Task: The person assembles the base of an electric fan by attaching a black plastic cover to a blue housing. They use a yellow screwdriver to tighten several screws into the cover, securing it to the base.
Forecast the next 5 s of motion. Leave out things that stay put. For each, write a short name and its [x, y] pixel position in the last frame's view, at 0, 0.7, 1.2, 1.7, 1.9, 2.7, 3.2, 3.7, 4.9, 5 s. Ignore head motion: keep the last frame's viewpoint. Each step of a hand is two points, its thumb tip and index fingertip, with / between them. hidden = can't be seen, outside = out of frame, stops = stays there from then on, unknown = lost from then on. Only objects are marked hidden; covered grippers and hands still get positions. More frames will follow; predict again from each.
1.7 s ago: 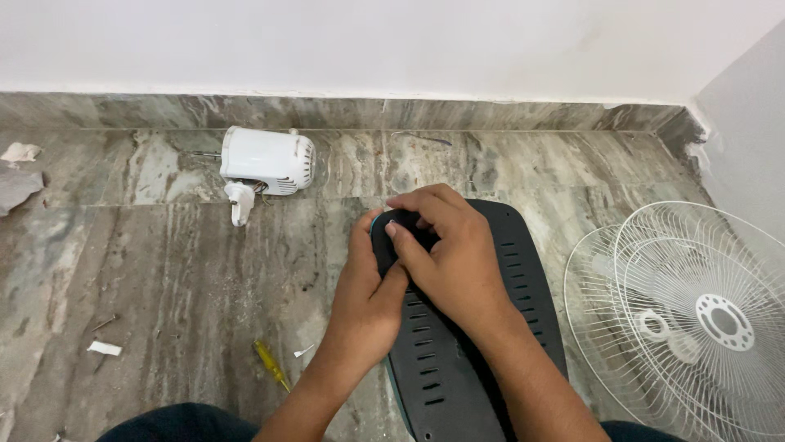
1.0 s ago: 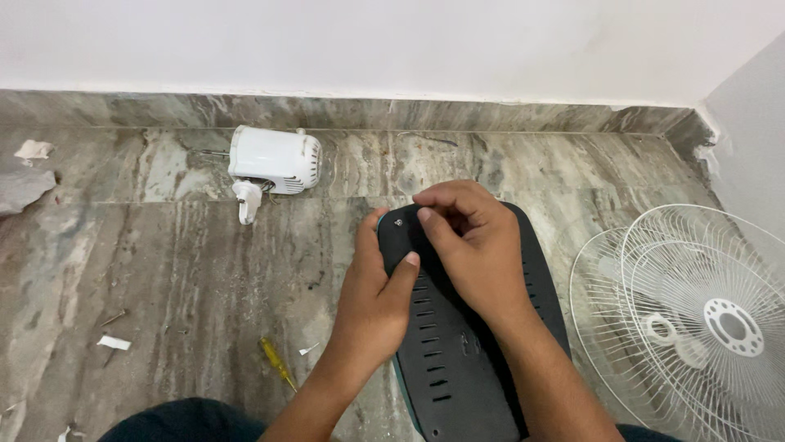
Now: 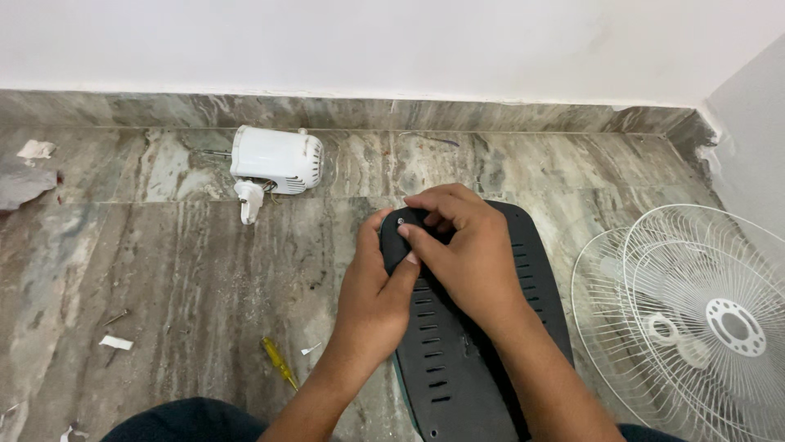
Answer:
blue fan base with black cover: [476, 325] [480, 326] [478, 326] [481, 281] [483, 262] [455, 242] [451, 248] stops
yellow screwdriver: [280, 363] [280, 363] [280, 363] [280, 363] [280, 363] [280, 363] [280, 363] [264, 375] [416, 317] [465, 289]
small silver screw: [400, 221] [399, 219] [401, 218] [424, 202] [422, 206] [415, 218] stops
left hand: [413, 252]/[397, 208] [415, 252]/[393, 209] [415, 253]/[396, 208] [427, 239]/[411, 184] [440, 232]/[428, 181] [414, 238]/[407, 196] [398, 241]/[384, 194] [264, 336]/[266, 316] [374, 273]/[368, 237] [403, 266]/[390, 212]
right hand: [407, 229]/[409, 203] [410, 227]/[402, 212] [411, 227]/[404, 215] [428, 210]/[431, 193] [437, 212]/[443, 198] [429, 235]/[437, 217] [420, 247]/[427, 231] [305, 331]/[305, 319] [433, 295]/[422, 245] [466, 270]/[466, 227]

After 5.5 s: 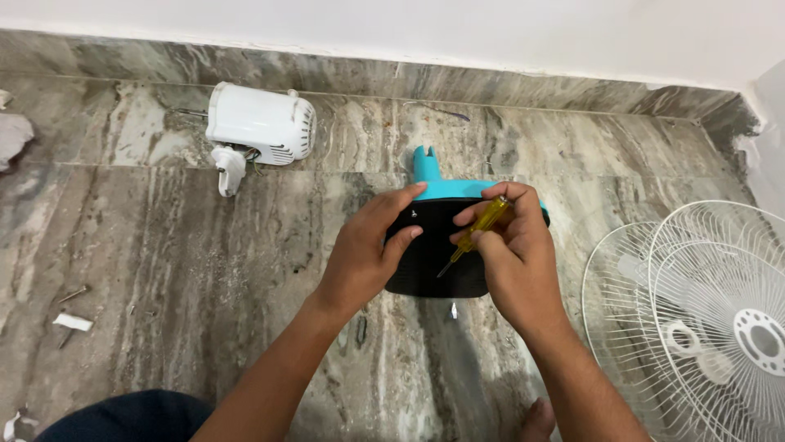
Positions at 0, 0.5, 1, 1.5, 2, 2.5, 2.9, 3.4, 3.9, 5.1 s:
blue fan base with black cover: [460, 239] [469, 278] [492, 319] [497, 320] [494, 319] [494, 321] [493, 319] [487, 322] [474, 324] [468, 322]
yellow screwdriver: [475, 233] [582, 212] [679, 122] hidden hidden hidden hidden hidden hidden hidden
small silver screw: [413, 214] [413, 214] [413, 214] [427, 191] [425, 190] [424, 191] [423, 191] [416, 191] [398, 188] [393, 190]
left hand: [419, 229]/[420, 182] [436, 215]/[442, 168] [444, 217]/[439, 170] [437, 216]/[435, 174] [436, 219]/[434, 180] [436, 219]/[436, 179] [436, 220]/[434, 178] [432, 219]/[430, 176] [429, 220]/[429, 179] [426, 226]/[425, 186]
right hand: [482, 234]/[487, 195] [548, 206]/[590, 143] [580, 142]/[656, 83] [512, 156]/[580, 107] [492, 164]/[559, 107] [480, 163]/[566, 104] [486, 162]/[549, 105] [484, 166]/[533, 110] [473, 162]/[527, 111] [478, 171]/[527, 116]

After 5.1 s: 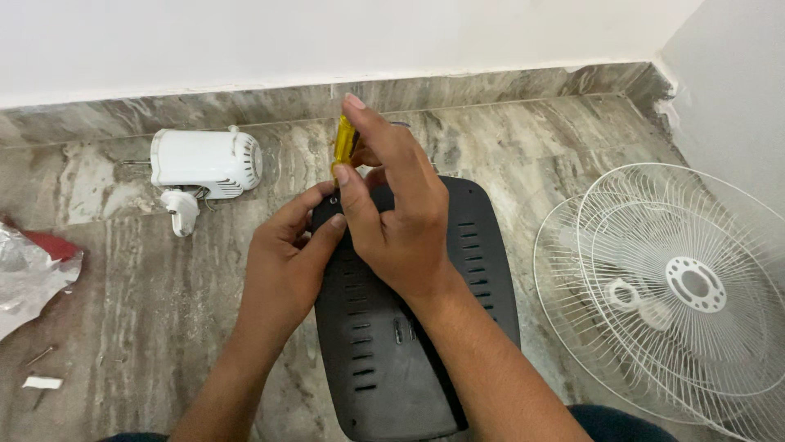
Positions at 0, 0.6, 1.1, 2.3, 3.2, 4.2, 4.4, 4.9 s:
blue fan base with black cover: [415, 307] [416, 304] [416, 304] [329, 293] stops
yellow screwdriver: [342, 150] [353, 150] [352, 149] [236, 131] [223, 142] [216, 144] [198, 145] [203, 147]
small silver screw: [332, 200] [331, 198] [333, 199] [234, 192] stops
left hand: [340, 222]/[338, 188] [339, 219]/[336, 185] [338, 219]/[334, 186] [242, 207]/[249, 178] [240, 205]/[249, 175] [239, 206]/[245, 175] [235, 205]/[242, 173] [237, 205]/[240, 171]
right hand: [345, 164]/[357, 111] [350, 159]/[373, 109] [359, 152]/[368, 103] [247, 143]/[252, 86] [222, 160]/[229, 94] [211, 164]/[216, 100] [210, 166]/[183, 93] [211, 167]/[195, 100]

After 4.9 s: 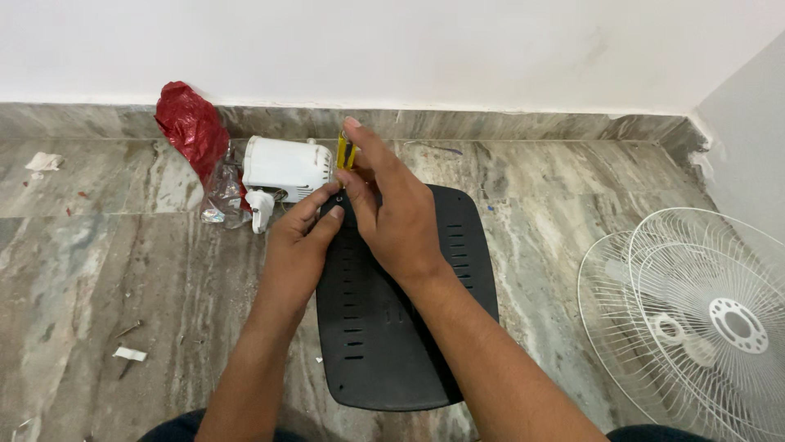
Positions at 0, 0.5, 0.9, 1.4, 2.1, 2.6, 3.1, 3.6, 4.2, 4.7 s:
yellow screwdriver: [345, 158] [344, 157] [348, 157] [349, 158] [349, 155] [321, 261] [328, 247] [384, 125] [360, 141] [367, 147]
left hand: [338, 211]/[339, 182] [337, 210]/[340, 183] [339, 214]/[340, 186] [338, 212]/[341, 181] [340, 214]/[343, 186] [331, 212]/[343, 197] [332, 219]/[344, 199] [339, 212]/[342, 185] stops
right hand: [341, 176]/[354, 121] [347, 174]/[355, 122] [345, 174]/[358, 114] [341, 173]/[363, 116] [340, 169]/[361, 101] [326, 207]/[310, 199] [338, 206]/[312, 195] [359, 161]/[390, 108] [341, 185]/[389, 96] [355, 179]/[396, 94]

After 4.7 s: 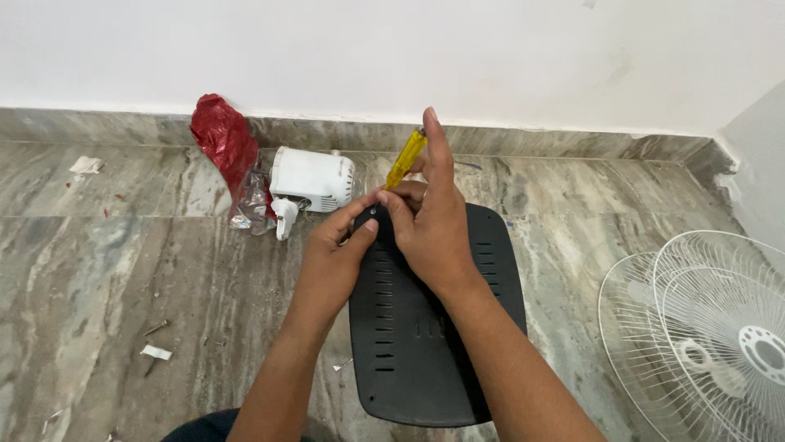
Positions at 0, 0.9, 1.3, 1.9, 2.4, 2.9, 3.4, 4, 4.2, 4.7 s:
blue fan base with black cover: [437, 313] [435, 311] [441, 311] [442, 312] [442, 313] [441, 315] [438, 314] [442, 312] [441, 312] [454, 307]
yellow screwdriver: [404, 165] [386, 170] [389, 172] [403, 171] [405, 179] [404, 179] [388, 178] stops
right hand: [389, 194]/[436, 116] [379, 191]/[396, 133] [391, 186]/[401, 132] [394, 181]/[425, 133] [384, 187]/[414, 142] [396, 191]/[414, 139] [375, 193]/[393, 143] [374, 194]/[405, 144] stops

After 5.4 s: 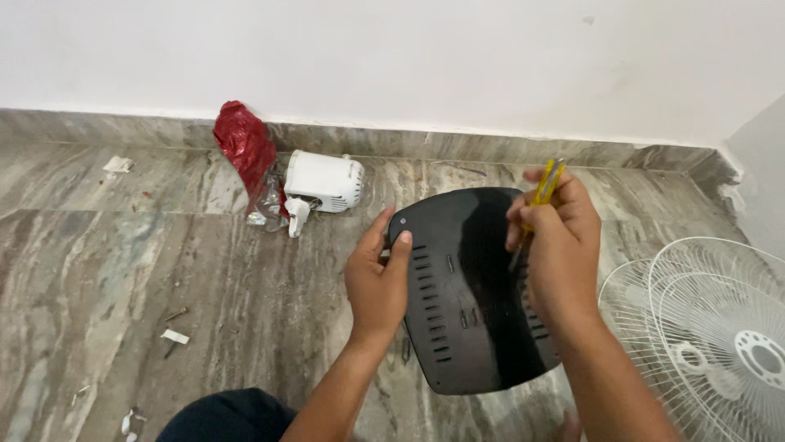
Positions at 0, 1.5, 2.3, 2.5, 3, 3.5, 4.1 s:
blue fan base with black cover: [472, 289] [503, 277] stops
yellow screwdriver: [538, 203] [475, 276] [265, 316] [253, 322] [254, 323] [328, 302] [575, 301]
small silver screw: hidden hidden [231, 323] [231, 327] [240, 334] [298, 310] [537, 310]
left hand: [407, 237]/[392, 208] [325, 275]/[320, 258] [221, 343]/[220, 325] [225, 340]/[227, 325] [236, 332]/[239, 331] [298, 310]/[298, 310] [531, 320]/[528, 316]
right hand: [527, 206]/[532, 175] [451, 280]/[448, 280] [251, 332]/[256, 325] [241, 335]/[246, 323] [247, 331]/[254, 326] [309, 314]/[311, 312] [552, 306]/[550, 306]

